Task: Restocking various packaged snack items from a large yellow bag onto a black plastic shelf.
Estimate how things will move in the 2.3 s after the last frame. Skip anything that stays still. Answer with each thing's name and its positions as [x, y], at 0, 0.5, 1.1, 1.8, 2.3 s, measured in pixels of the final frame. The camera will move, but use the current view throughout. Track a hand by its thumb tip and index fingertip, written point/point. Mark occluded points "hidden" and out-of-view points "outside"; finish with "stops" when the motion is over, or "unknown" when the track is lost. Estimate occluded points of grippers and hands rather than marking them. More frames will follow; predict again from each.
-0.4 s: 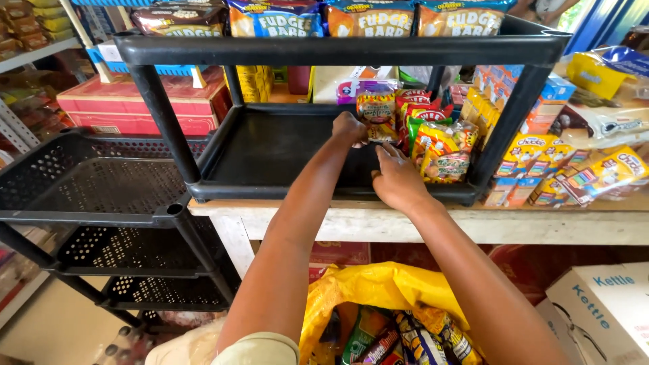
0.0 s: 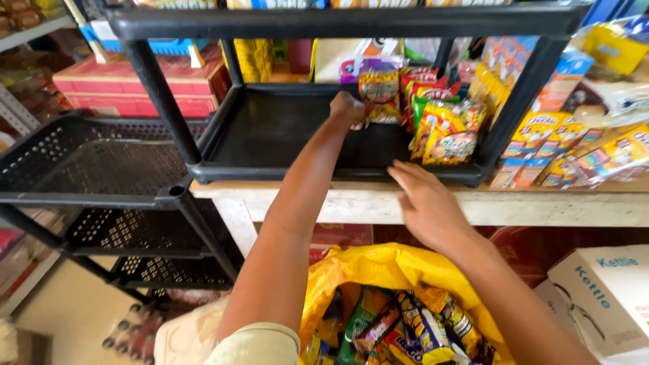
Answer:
yellow-orange snack packet: hidden [422, 360] outside [419, 362] [447, 315]
left hand: [361, 120]/[358, 120] [388, 174]/[385, 170] outside outside/[375, 357] [397, 333]/[414, 326]
right hand: [402, 197]/[395, 167] [451, 311]/[450, 295] outside outside [462, 341]/[446, 326]

